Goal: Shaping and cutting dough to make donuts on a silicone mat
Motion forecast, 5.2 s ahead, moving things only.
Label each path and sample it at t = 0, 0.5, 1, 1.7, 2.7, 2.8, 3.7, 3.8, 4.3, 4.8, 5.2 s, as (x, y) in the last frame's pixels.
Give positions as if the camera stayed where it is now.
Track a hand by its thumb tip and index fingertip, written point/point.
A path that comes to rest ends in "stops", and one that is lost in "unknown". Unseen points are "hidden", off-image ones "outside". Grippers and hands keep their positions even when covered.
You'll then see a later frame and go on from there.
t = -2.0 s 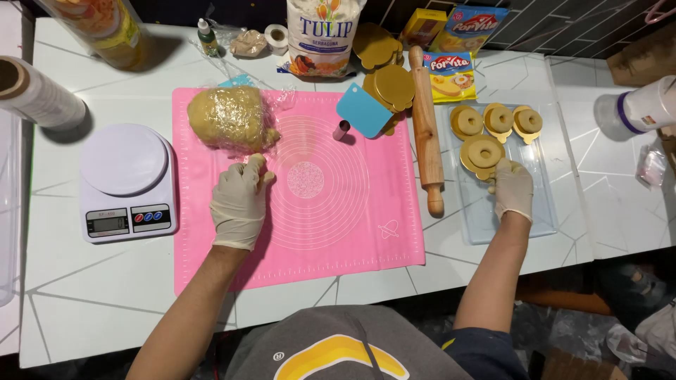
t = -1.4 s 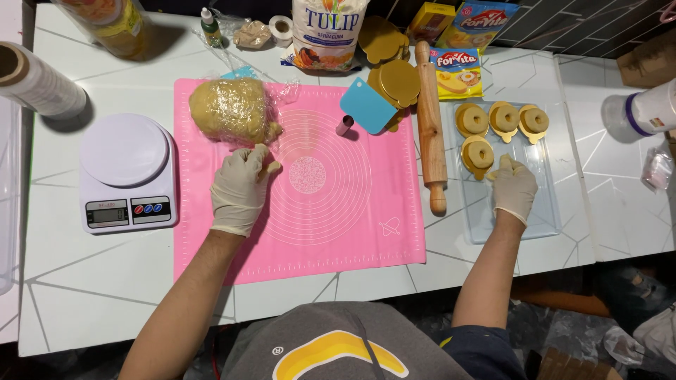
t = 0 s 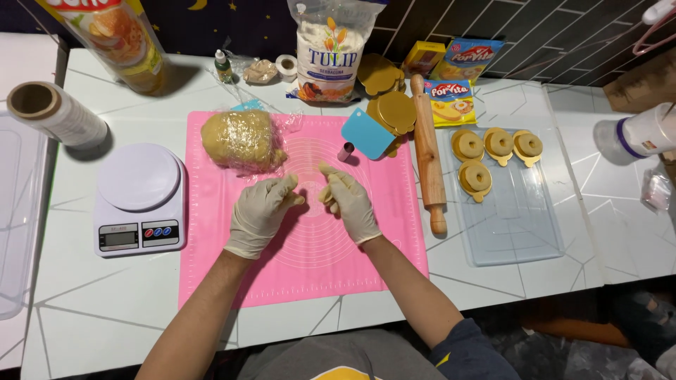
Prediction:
clear plastic wrap sheet: (255, 140) (255, 140) (255, 140) (255, 140) (255, 140) (255, 140) (255, 140) (255, 140) (252, 124) (256, 124) (262, 128)
small dough ball: (299, 201) (302, 199) (308, 198) (301, 187) stops
left hand: (298, 191)/(294, 177) (304, 190)/(299, 184) (311, 188)/(302, 187) (265, 159)/(272, 153) (266, 153)/(257, 154) (270, 154)/(265, 151) (258, 145)/(253, 139) (257, 148)/(253, 143) (290, 165)/(267, 142) (297, 158)/(269, 132) (276, 161)/(273, 164)
right hand: (332, 176)/(322, 167) (343, 173)/(332, 160) (340, 175)/(330, 162) (340, 176)/(328, 162) (338, 176)/(328, 163) (336, 175)/(326, 162) (291, 164)/(290, 121) (288, 158)/(280, 111) (280, 107)/(267, 98) (282, 109)/(282, 106) (299, 102)/(292, 107)

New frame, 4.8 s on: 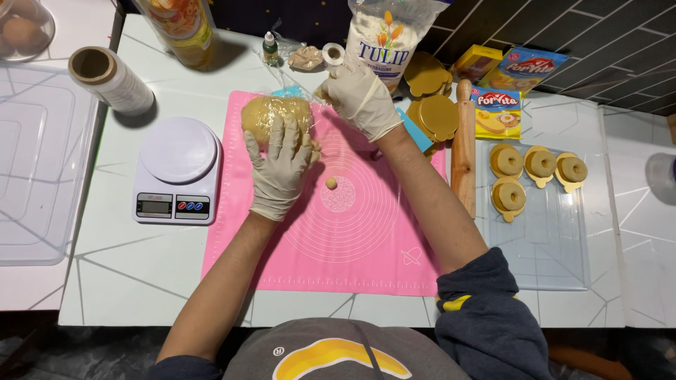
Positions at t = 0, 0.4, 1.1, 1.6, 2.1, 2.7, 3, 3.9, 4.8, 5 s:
clear plastic wrap sheet: (299, 116) (303, 120) (297, 126) (330, 111) (334, 102) (338, 102) (326, 107) (342, 156) (318, 169) (321, 161)
left hand: (331, 153)/(310, 125) (313, 155)/(309, 158) (296, 144)/(268, 107) (325, 100)/(322, 99) (303, 86)/(319, 88) (329, 95)/(323, 94) (299, 68)/(293, 74) (349, 150)/(337, 143) (321, 129)/(305, 135) (318, 127)/(304, 134)
right hand: (325, 102)/(325, 99) (342, 96)/(334, 101) (306, 131)/(313, 123) (331, 104)/(333, 92) (352, 82)/(344, 79) (354, 89)/(354, 85) (357, 109)/(348, 109) (348, 124)/(341, 129) (343, 149)/(334, 148) (327, 161)/(327, 161)

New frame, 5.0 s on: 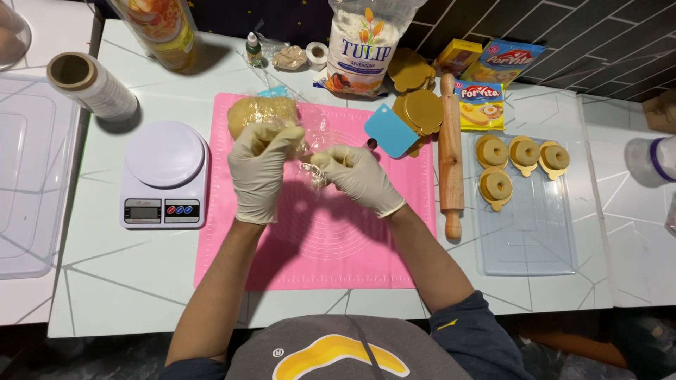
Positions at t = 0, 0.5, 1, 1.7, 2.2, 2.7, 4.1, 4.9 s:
clear plastic wrap sheet: (307, 158) (310, 147) (314, 173) (302, 119) (310, 108) (309, 116) (276, 114) (264, 109)
left hand: (303, 125)/(290, 133) (286, 121)/(281, 128) (321, 157)/(307, 168) (314, 160)/(286, 168) (308, 155)/(315, 127) (310, 134)/(304, 136) (277, 139)/(279, 152) (270, 141)/(266, 155)
right hand: (313, 158)/(314, 159) (321, 127)/(320, 121) (346, 148)/(331, 154) (327, 93)/(292, 37) (329, 51)/(346, 75) (320, 86)/(328, 110) (284, 89)/(295, 95) (289, 47)/(299, 83)

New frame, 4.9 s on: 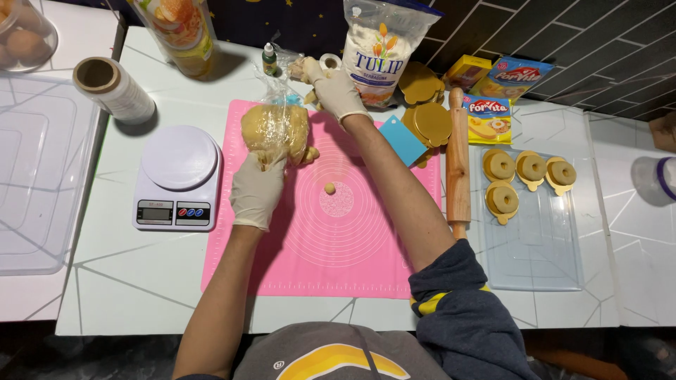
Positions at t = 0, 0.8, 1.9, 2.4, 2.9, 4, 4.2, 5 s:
blue plastic dough scraper: (402, 141) (402, 141) (402, 141) (402, 141) (396, 139) (297, 143) (304, 112) (305, 98)
clear plastic wrap sheet: (279, 116) (277, 127) (271, 123) (268, 121) (264, 113) (256, 106) stops
left hand: (283, 148)/(278, 161) (293, 175)/(274, 188) (299, 154)/(271, 178) (269, 154)/(265, 183) (315, 150)/(306, 123) (303, 132)/(285, 130) (302, 95)/(290, 99) (296, 88)/(282, 85)
right hand: (306, 58)/(313, 93) (307, 123)/(314, 137) (264, 101)/(277, 121) (362, 92)/(369, 68) (391, 158)/(417, 135) (327, 213)/(328, 190) (328, 210)/(325, 193) (333, 207)/(328, 191)

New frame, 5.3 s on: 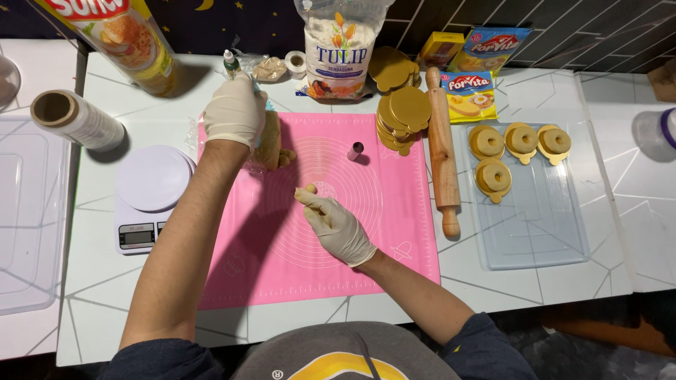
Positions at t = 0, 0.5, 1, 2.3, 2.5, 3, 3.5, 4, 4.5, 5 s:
blue plastic dough scraper: (261, 106) (263, 108) hidden hidden hidden (253, 103) (237, 102) (263, 134) (259, 134) hidden
left hand: (261, 94)/(248, 94) (263, 96)/(251, 96) (262, 99)/(253, 94) (276, 152)/(259, 99) (265, 109)/(266, 107) (246, 104)/(245, 104) (217, 97)/(210, 95) (252, 116)/(246, 130) (252, 127)/(247, 139) (282, 132)/(265, 140)

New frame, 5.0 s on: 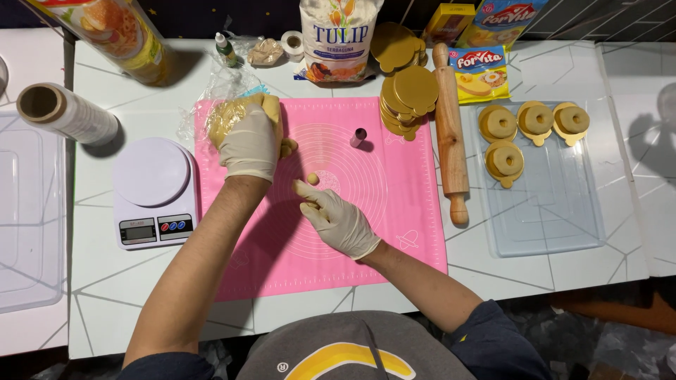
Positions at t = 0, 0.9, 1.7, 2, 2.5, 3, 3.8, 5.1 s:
blue plastic dough scraper: hidden hidden (253, 160) (250, 155) (250, 121) hidden hidden (246, 91)
left hand: (279, 120)/(262, 129) (268, 133)/(259, 135) (258, 118)/(253, 129) (254, 117)/(249, 131) (241, 110)/(242, 116) (255, 96)/(252, 93) (256, 95)/(258, 100) (220, 58)/(223, 85)

